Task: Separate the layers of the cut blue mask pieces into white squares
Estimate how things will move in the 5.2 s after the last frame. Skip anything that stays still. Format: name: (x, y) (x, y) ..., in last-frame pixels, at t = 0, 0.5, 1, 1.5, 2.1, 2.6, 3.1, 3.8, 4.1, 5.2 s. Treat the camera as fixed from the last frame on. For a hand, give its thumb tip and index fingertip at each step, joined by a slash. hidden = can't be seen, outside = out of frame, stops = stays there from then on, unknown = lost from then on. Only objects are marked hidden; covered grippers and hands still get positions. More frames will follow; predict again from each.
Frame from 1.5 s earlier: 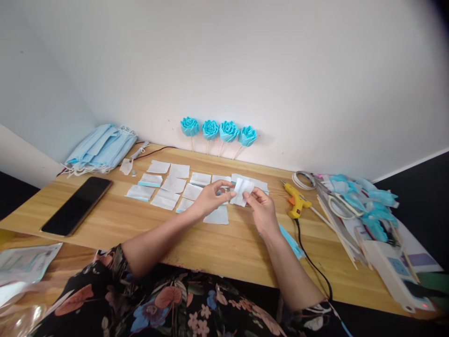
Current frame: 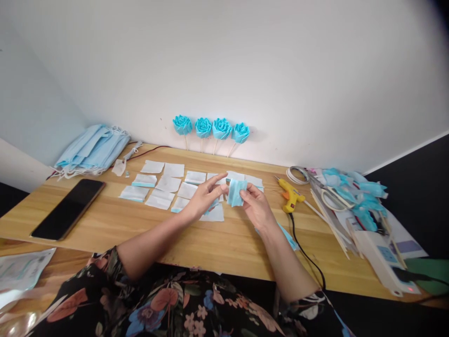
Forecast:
white and blue mask square: (236, 193) (234, 194) (235, 197) (234, 200) (231, 193) (233, 194) (241, 187) (232, 192) (236, 214) (236, 214)
left hand: (228, 186)/(229, 176) (229, 189)/(223, 199) (230, 191)/(223, 200) (233, 196)/(225, 204) (227, 188)/(220, 199) (228, 189)/(220, 200) (227, 182)/(219, 197) (228, 191)/(227, 178) (227, 193)/(226, 176) (221, 184)/(224, 175)
right hand: (240, 191)/(239, 188) (243, 187)/(240, 193) (243, 187)/(242, 191) (241, 188)/(236, 193) (238, 190)/(237, 192) (239, 192)/(237, 190) (247, 184)/(244, 190) (239, 190)/(238, 176) (235, 190)/(238, 177) (240, 205)/(233, 190)

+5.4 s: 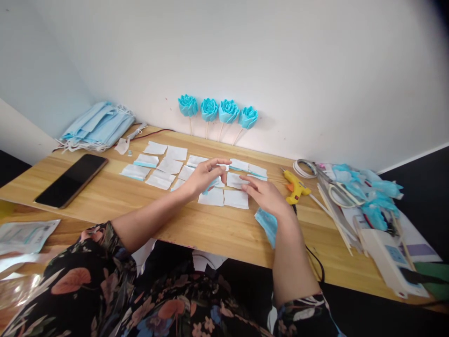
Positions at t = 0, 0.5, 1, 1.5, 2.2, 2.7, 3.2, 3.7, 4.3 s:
white and blue mask square: (213, 184) (221, 179) (223, 182) (227, 175) (244, 168) (248, 168) (232, 163) (229, 178) (230, 172)
white and blue mask square: hidden hidden hidden hidden (226, 169) (211, 172) (220, 183) (220, 185) (221, 187)
left hand: (225, 169)/(231, 164) (224, 159)/(231, 158) (230, 173)/(230, 157) (227, 177)/(231, 166) (222, 171)/(225, 165) (217, 168)/(222, 168) (234, 172)/(233, 181) (225, 178)/(232, 163) (230, 176)/(233, 183)
right hand: (243, 186)/(237, 178) (243, 175)/(240, 182) (231, 179)/(236, 186) (240, 173)/(234, 171) (259, 167)/(259, 169) (260, 167)/(267, 159) (249, 171)/(251, 158) (243, 181)/(237, 187) (244, 178)/(242, 176)

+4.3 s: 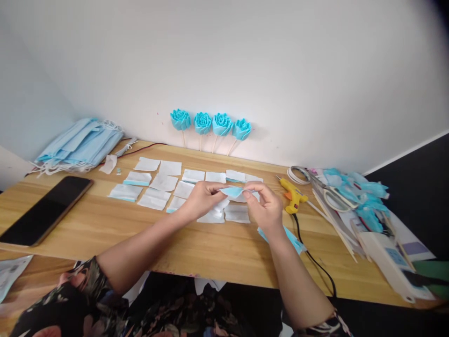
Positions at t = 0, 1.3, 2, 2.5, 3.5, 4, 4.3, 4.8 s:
white and blue mask square: (233, 192) (253, 165) (253, 169) stops
white and blue mask square: (221, 204) (215, 201) (215, 198) (226, 188) (228, 183) (230, 193) (227, 197) (223, 203)
left hand: (230, 192)/(233, 199) (228, 183)/(231, 194) (225, 180)/(230, 188) (227, 192)/(230, 175) (227, 179)/(229, 186) (233, 191)/(230, 192) (228, 182)/(228, 188) (230, 190)/(226, 196)
right hand: (244, 192)/(242, 191) (255, 167)/(256, 159) (261, 159)/(260, 154) (229, 185)/(230, 188) (231, 194)/(227, 194) (240, 186)/(236, 179) (232, 190)/(231, 191) (233, 190)/(232, 190)

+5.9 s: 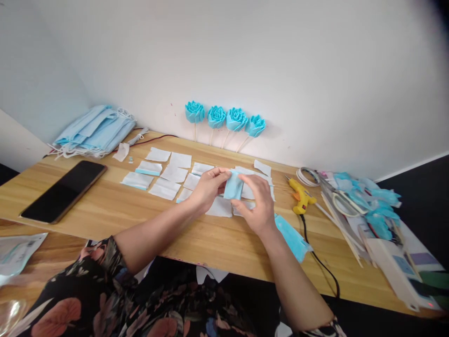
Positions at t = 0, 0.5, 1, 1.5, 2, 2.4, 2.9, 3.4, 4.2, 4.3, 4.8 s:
white and blue mask square: (234, 185) (279, 176) (314, 200) (273, 210) stops
stack of cut blue mask pieces: (292, 239) (292, 239) (292, 241) (280, 257) (280, 257) (280, 257) (276, 253) (297, 232) (250, 202) (249, 201) (244, 188)
left hand: (232, 172)/(230, 176) (241, 183)/(242, 176) (270, 254)/(282, 251) (268, 284)/(264, 278) (264, 239)/(264, 242) (263, 224)/(265, 225) (268, 215)/(292, 211) (277, 202)/(292, 180) (241, 197)/(235, 200) (240, 192)/(235, 197) (235, 197)/(232, 196)
right hand: (234, 196)/(239, 175) (287, 175)/(293, 163) (324, 195)/(325, 182) (280, 208)/(279, 192) (276, 215)/(276, 194) (282, 211)/(280, 192) (277, 267)/(271, 244) (296, 234)/(288, 225) (249, 207)/(246, 204) (248, 207)/(245, 204) (242, 200)/(241, 213)

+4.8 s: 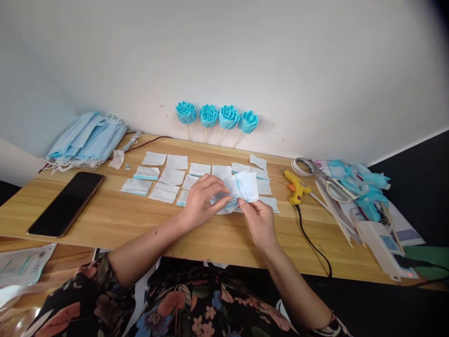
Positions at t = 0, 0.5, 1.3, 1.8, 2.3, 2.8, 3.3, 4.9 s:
stack of cut blue mask pieces: (239, 190) (241, 190) (262, 203) (263, 243) stops
blue cut mask piece: hidden hidden (220, 184) (223, 196) (229, 206) (230, 206) (235, 208) (279, 241)
left hand: (231, 197)/(229, 196) (227, 192)/(224, 195) (215, 177)/(210, 182) (221, 182)/(215, 190) (228, 193)/(223, 200) (226, 194)/(222, 200) (232, 193)/(230, 198) (185, 157)/(193, 153)
right hand: (239, 199)/(238, 211) (239, 200)/(237, 205) (264, 207)/(263, 208) (270, 252)/(271, 258) (276, 215)/(268, 209) (241, 200)/(241, 209) (246, 203)/(243, 211) (283, 246)/(280, 244)

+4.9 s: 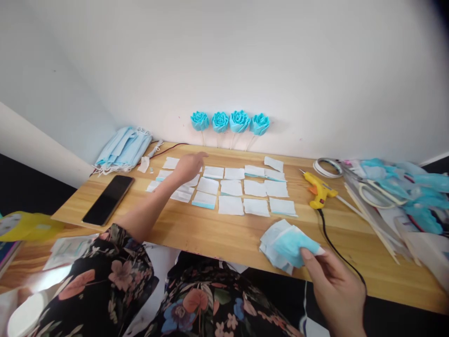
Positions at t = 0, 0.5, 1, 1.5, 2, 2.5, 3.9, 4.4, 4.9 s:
blue cut mask piece: (296, 246) (307, 254) (319, 263) (322, 267) hidden hidden (283, 245) (294, 255) (309, 266)
left hand: (200, 161)/(207, 157) (229, 168)/(239, 163) (254, 169)/(265, 163) (272, 173)/(290, 166) (260, 187)/(278, 181) (223, 186)/(239, 181) (156, 185)/(168, 177) (196, 194)/(212, 186) (229, 202)/(250, 194)
right hand: (300, 251)/(297, 250) (313, 259)/(308, 257) (326, 267)/(320, 268) (330, 272)/(324, 273) unknown

